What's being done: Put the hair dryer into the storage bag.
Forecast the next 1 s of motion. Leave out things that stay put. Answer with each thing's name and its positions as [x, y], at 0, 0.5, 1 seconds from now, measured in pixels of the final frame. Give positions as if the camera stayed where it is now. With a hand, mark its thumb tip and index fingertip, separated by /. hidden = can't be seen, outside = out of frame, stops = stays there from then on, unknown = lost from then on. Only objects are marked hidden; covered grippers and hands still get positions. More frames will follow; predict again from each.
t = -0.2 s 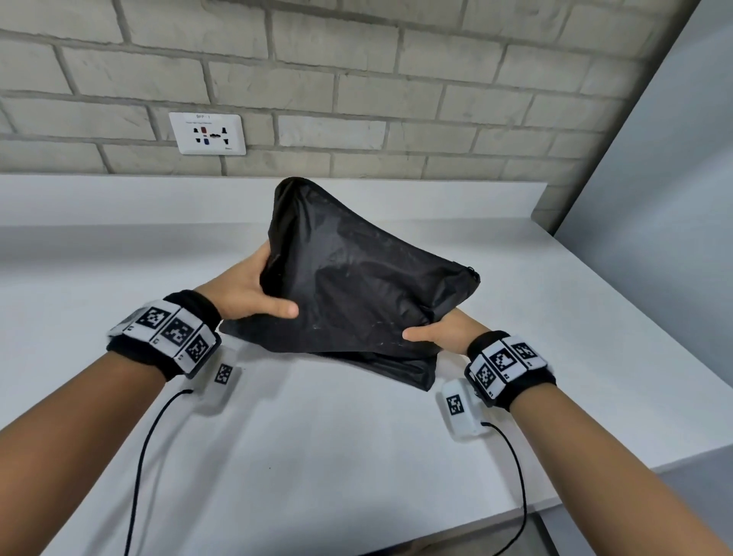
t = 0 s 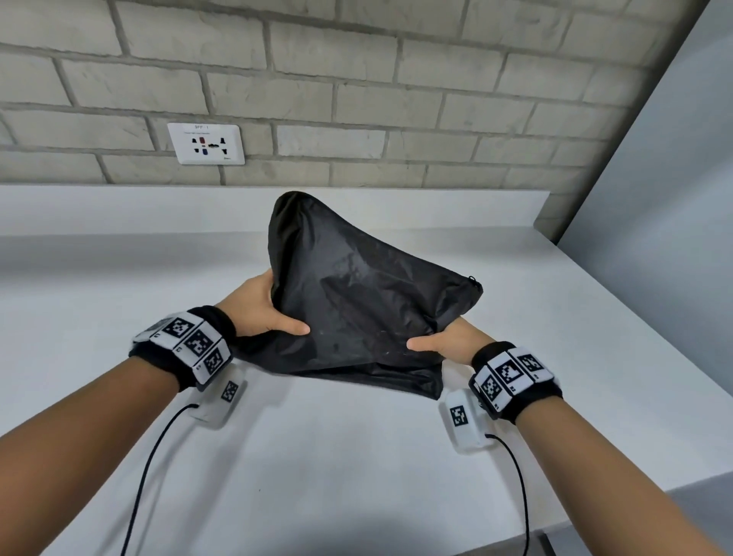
black fabric storage bag: [357, 300] [395, 268] [401, 245]
left hand: [310, 337]/[307, 280] [366, 277]/[354, 260] [383, 243]/[364, 232]
right hand: [404, 343]/[405, 316] [447, 275]/[449, 238] [448, 246]/[447, 212]

